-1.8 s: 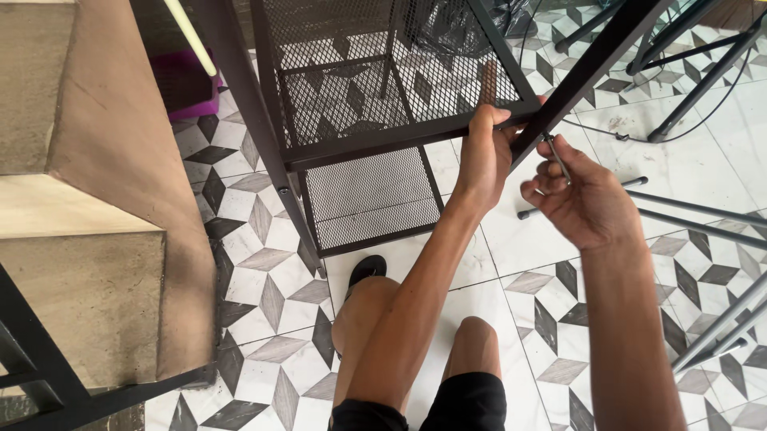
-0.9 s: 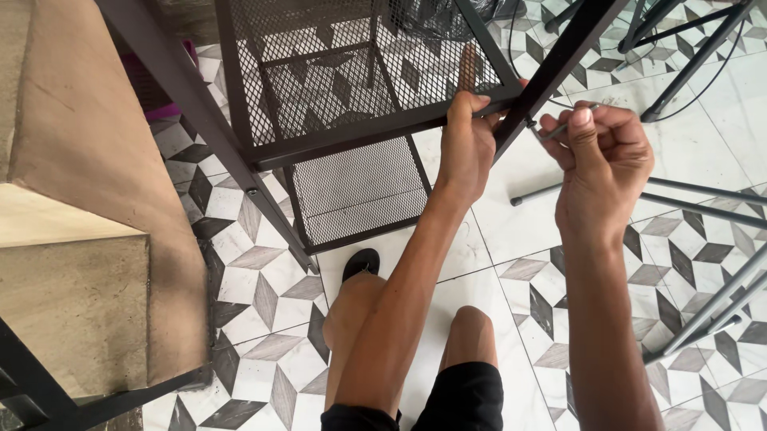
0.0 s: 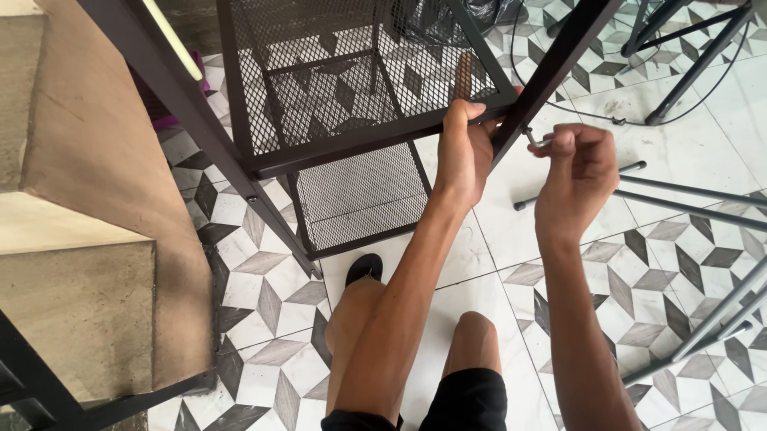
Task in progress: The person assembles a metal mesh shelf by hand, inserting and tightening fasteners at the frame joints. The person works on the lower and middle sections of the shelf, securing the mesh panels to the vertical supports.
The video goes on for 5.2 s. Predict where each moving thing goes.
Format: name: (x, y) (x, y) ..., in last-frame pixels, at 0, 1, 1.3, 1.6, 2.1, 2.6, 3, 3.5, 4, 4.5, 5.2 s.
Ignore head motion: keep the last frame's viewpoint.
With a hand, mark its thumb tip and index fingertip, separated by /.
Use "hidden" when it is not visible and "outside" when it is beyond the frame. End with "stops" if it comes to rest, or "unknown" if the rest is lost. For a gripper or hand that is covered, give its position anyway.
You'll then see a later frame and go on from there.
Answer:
silver L-shaped hex key: (543, 144) (513, 148) (515, 145) (530, 134) (529, 147) (513, 145) (550, 134) (531, 146) (528, 131) (553, 136) (527, 145)
left hand: (475, 106)/(516, 94) (477, 95)/(511, 103) (479, 98)/(514, 100) (480, 104)/(511, 110) (481, 103)/(518, 116) (486, 106)/(522, 131) (481, 107)/(516, 114) (481, 104)/(520, 116) (478, 105)/(491, 107) (480, 110)/(497, 122) (483, 111)/(499, 122)
right hand: (565, 130)/(565, 132) (494, 163)/(485, 159) (477, 161)/(481, 150) (522, 100)/(539, 119) (521, 156)/(511, 169) (486, 153)/(487, 157) (549, 105)/(577, 108) (530, 150)/(514, 165) (498, 141)/(494, 147) (568, 109)/(583, 133) (508, 150)/(486, 170)

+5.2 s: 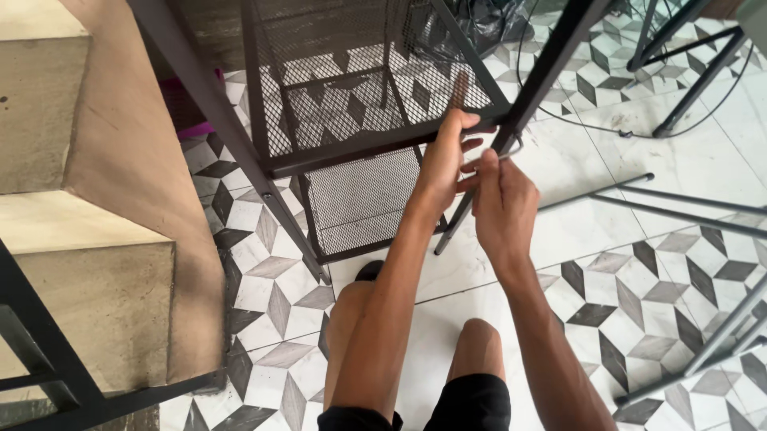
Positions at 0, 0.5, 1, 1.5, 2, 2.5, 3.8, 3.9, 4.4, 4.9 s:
silver L-shaped hex key: (508, 153) (503, 167) (530, 158) (526, 155) (506, 165) hidden (549, 139) (553, 141) (537, 144) (525, 149)
left hand: (468, 122)/(486, 132) (471, 127)/(490, 137) (469, 129)/(497, 136) (470, 126)/(502, 133) (467, 111)/(491, 117) (483, 119)/(502, 123) (520, 143)/(496, 94) (522, 144)/(497, 97) (518, 140)/(515, 113) (493, 117)/(514, 130)
right hand: (489, 158)/(472, 177) (498, 167)/(521, 173) (553, 139)/(537, 155) (530, 165)/(540, 159) (491, 182)/(510, 166) (586, 92)/(592, 118) (586, 118)/(570, 138) (593, 120)/(572, 136) (558, 124)/(556, 124) (534, 151)/(506, 169)

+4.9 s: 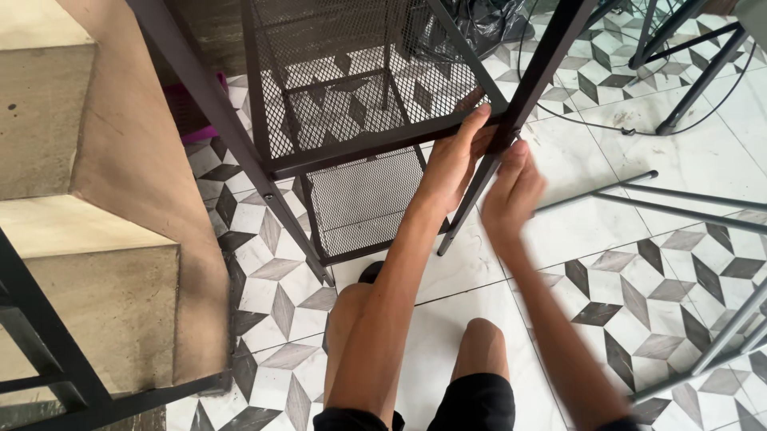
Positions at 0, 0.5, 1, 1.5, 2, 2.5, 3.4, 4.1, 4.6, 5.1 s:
silver L-shaped hex key: (518, 140) (495, 158) (484, 156) (528, 131) (499, 134) (492, 144) (468, 146) (532, 110) (518, 131) (531, 129)
small dark bolt: (516, 132) (511, 130) (511, 124) (511, 119) (490, 119) hidden hidden hidden hidden (507, 126)
left hand: (485, 108)/(507, 122) (484, 119)/(502, 120) (476, 115)/(501, 125) (493, 224)/(471, 179) outside (551, 393)/(554, 380) (468, 149)/(463, 141) (463, 105)/(492, 107) (494, 113)/(502, 136) (498, 119)/(515, 121)
right hand: (526, 142)/(500, 161) (507, 143)/(522, 140) (497, 149)/(494, 148) (552, 112)/(564, 110) (483, 130)/(509, 133) (513, 135)/(481, 155) (479, 146)/(483, 140) (530, 119)/(518, 123) (559, 123)/(530, 146) (537, 117)/(524, 133)

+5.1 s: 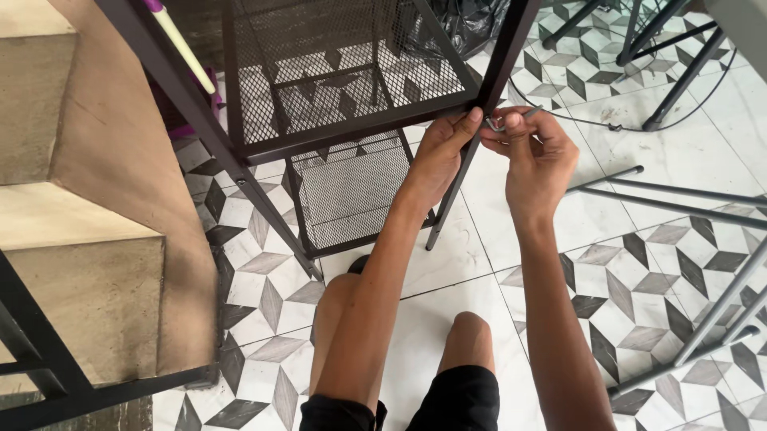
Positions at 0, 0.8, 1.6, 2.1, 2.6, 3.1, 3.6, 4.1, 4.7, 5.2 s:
left hand: (477, 112)/(496, 115) (484, 121)/(497, 118) stops
right hand: (513, 110)/(502, 126) (521, 118)/(510, 128) (503, 116)/(503, 125) (525, 114)/(516, 133) (508, 111)/(508, 128) (518, 107)/(511, 126) (505, 109)/(508, 122) (500, 123)/(505, 127) (493, 121)/(516, 114) (490, 117)/(503, 120)

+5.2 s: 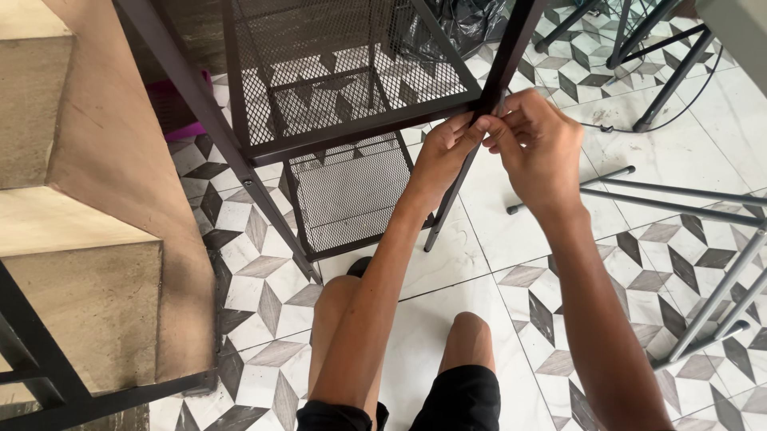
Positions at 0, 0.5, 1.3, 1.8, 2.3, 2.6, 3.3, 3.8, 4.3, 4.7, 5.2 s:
silver L-shaped hex key: (503, 113) (502, 93) (490, 119) hidden hidden hidden (485, 134) (485, 136) (486, 130) (487, 126) (469, 135)
left hand: (486, 124)/(498, 117) (483, 119)/(492, 114) (483, 119)/(491, 117) (483, 119)/(492, 119) (483, 118)/(493, 117) (476, 118)/(485, 116) (438, 96)/(472, 101) (442, 109)/(463, 116) (427, 109)/(454, 126) (460, 122)/(456, 103) (482, 139)/(459, 108)
right hand: (489, 116)/(502, 118) (491, 95)/(507, 110) (558, 20)/(526, 42) (532, 51)/(532, 26) (505, 76)/(486, 105) (515, 89)/(492, 111) (503, 130)/(465, 150) (503, 113)/(478, 137) (493, 117)/(484, 153) (503, 112)/(492, 143) (503, 113)/(470, 140)

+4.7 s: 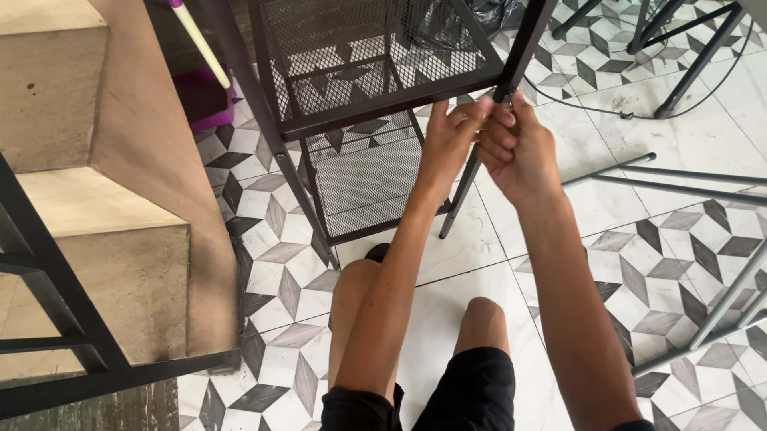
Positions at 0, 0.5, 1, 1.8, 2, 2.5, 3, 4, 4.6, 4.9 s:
silver L-shaped hex key: (506, 108) (488, 117) (486, 107) (488, 121) (487, 120) (487, 123) (486, 123) (495, 117) (480, 118) (472, 119)
left hand: (479, 103)/(475, 86) (501, 119)/(478, 91) (479, 100)/(472, 92) (457, 93)/(470, 104) (471, 100)/(472, 102) (477, 104)/(473, 100) (477, 104)/(472, 100) (488, 121)/(468, 107) (482, 118)/(466, 89) (434, 92)/(445, 106)
right hand: (522, 93)/(511, 124) (522, 94)/(489, 122) (493, 116)/(519, 120) (509, 114)/(508, 108) (510, 111)/(507, 107) (514, 111)/(505, 107) (511, 106)/(507, 109) (487, 118)/(507, 105) (477, 108)/(486, 113) (459, 119)/(496, 127)

